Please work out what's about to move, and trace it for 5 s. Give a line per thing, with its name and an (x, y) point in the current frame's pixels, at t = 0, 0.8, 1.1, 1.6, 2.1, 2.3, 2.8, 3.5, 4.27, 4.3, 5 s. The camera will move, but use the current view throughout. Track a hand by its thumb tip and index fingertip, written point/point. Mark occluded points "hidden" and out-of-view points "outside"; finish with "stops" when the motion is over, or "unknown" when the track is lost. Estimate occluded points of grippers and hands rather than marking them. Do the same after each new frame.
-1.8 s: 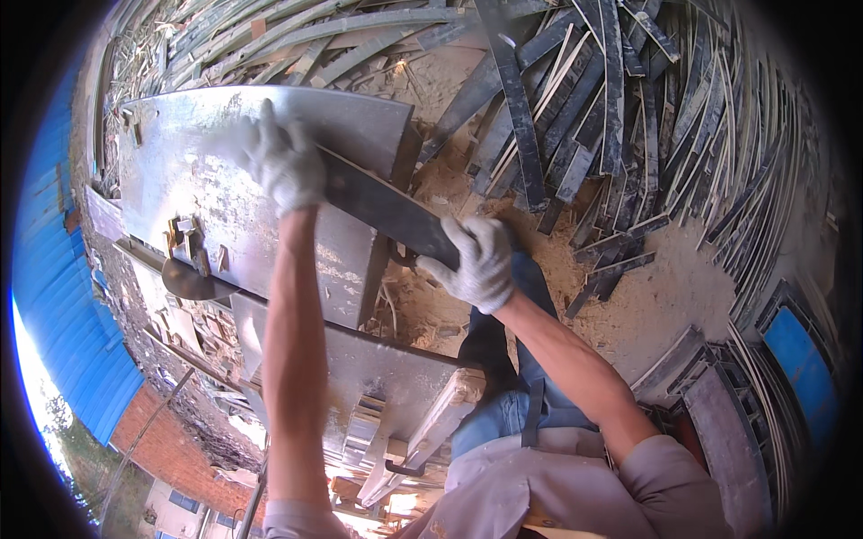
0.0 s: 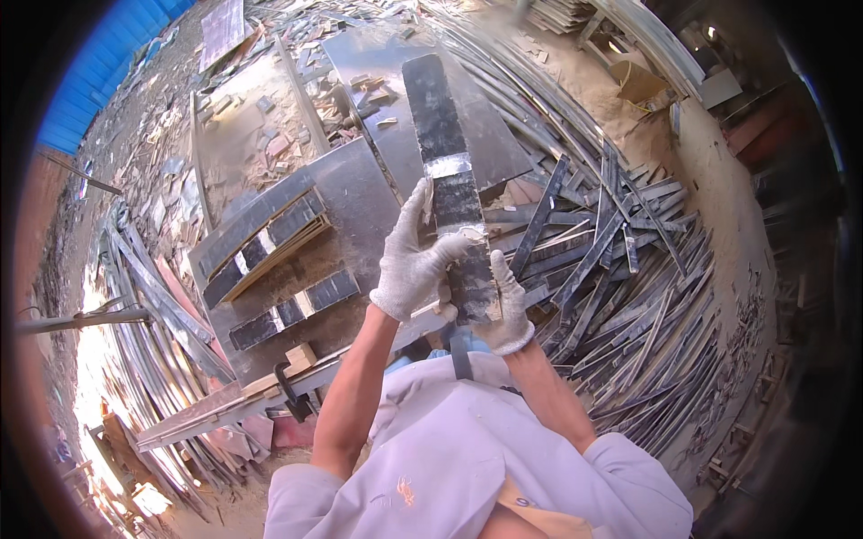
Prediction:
black plywood strip with tape bands: (452, 186) (460, 186) (456, 189) (396, 192) (243, 231) stops
black plywood strip with tape bands: (294, 310) (294, 310) (294, 310) (294, 310) (294, 310) (294, 310) (317, 327) (495, 226) (485, 208) (480, 198) (469, 181)
left hand: (460, 234)/(425, 182) (482, 225)/(444, 185) (450, 222)/(432, 186) (396, 284)/(400, 262) (324, 365)/(336, 369) (323, 375)/(323, 369) (295, 323)/(299, 315) (492, 185)/(465, 152) (494, 143)/(490, 121) (492, 137)/(488, 115) (487, 116)/(483, 100)
right hand: (497, 250)/(450, 256) (500, 249)/(463, 242) (498, 252)/(450, 254) (446, 276)/(444, 247) (291, 214)/(268, 196) (332, 298)/(305, 267) (392, 358)/(388, 308) (497, 284)/(530, 257) (482, 245)/(516, 228) (481, 239)/(516, 222) (468, 220)/(502, 211)

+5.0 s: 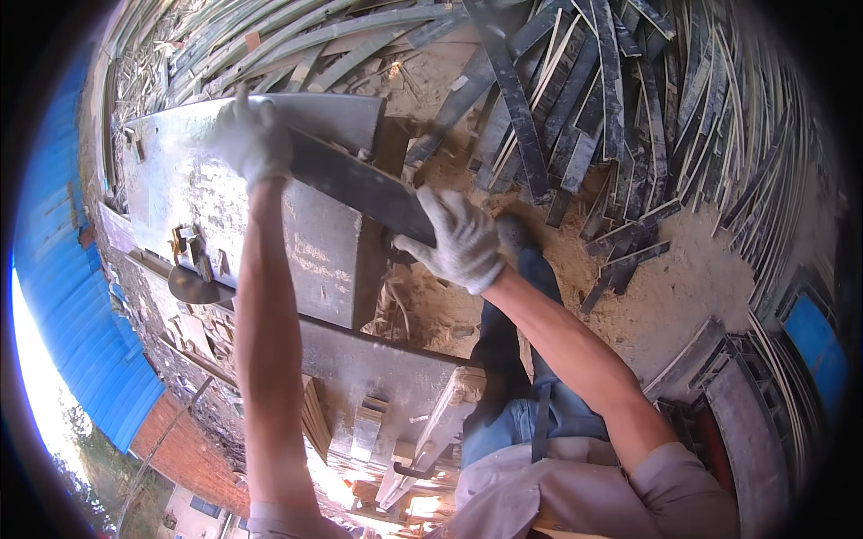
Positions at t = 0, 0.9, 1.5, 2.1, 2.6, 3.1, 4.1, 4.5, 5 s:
black plywood strip with tape bands: (353, 182) (350, 269) (361, 440) (374, 422) (344, 444) (352, 440) (311, 417) (311, 417) hidden
black plywood strip: (364, 442) (364, 442) (364, 442) (368, 448) (371, 453) (370, 445) (369, 430) (347, 431) (323, 378)
small bunch of black plywood strips: hidden hidden hidden hidden hidden hidden hidden (365, 453) (387, 404)
left hand: (267, 97)/(245, 86) (447, 344)/(305, 297) (392, 448)/(366, 430) (363, 451)/(366, 451) (361, 467)/(365, 446) (346, 470)/(342, 463) (357, 458)/(356, 451) (338, 461)/(339, 452) (381, 426)/(382, 421)
right hand: (400, 245)/(425, 189) (533, 342)/(451, 383) (472, 502)/(457, 454) (393, 409)/(350, 414) (362, 468)/(380, 450) (357, 426)/(316, 422) (386, 407)/(346, 405) (360, 438)/(323, 415) (410, 382)/(369, 380)

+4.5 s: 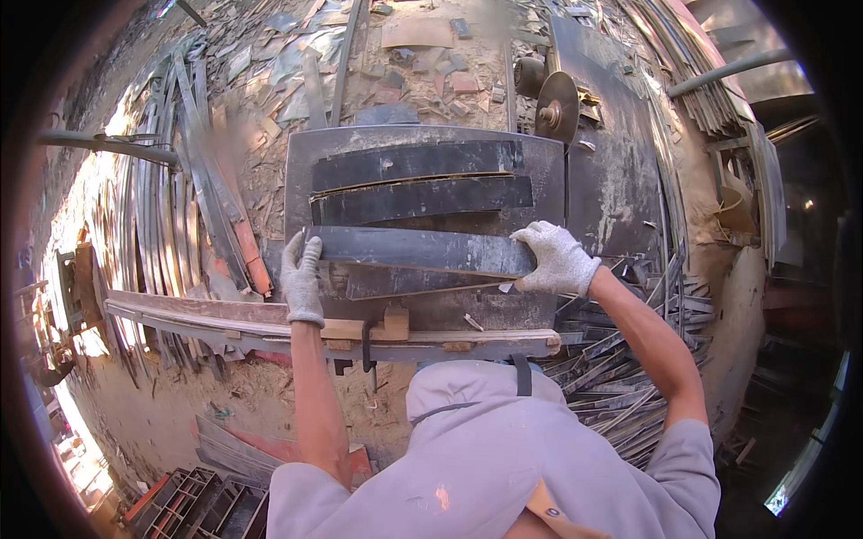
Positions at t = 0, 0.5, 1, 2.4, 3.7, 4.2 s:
black plywood strip: (421, 249) (421, 198) hidden hidden hidden hidden
small bunch of black plywood strips: (411, 282) (436, 281) (392, 160) hidden hidden hidden
stack of black plywood strips: (419, 182) (419, 182) (419, 182) (414, 188) (527, 309) (513, 301)
left hand: (315, 238)/(308, 233) (364, 277)/(347, 273) (376, 235)/(376, 236) (283, 168)/(313, 171) (447, 242)/(467, 257) (431, 232)/(450, 247)
right hand: (521, 285)/(516, 238) (471, 295)/(458, 255) (470, 189)/(465, 146) (529, 147)/(499, 160) (612, 297)/(594, 296) (601, 281)/(570, 281)

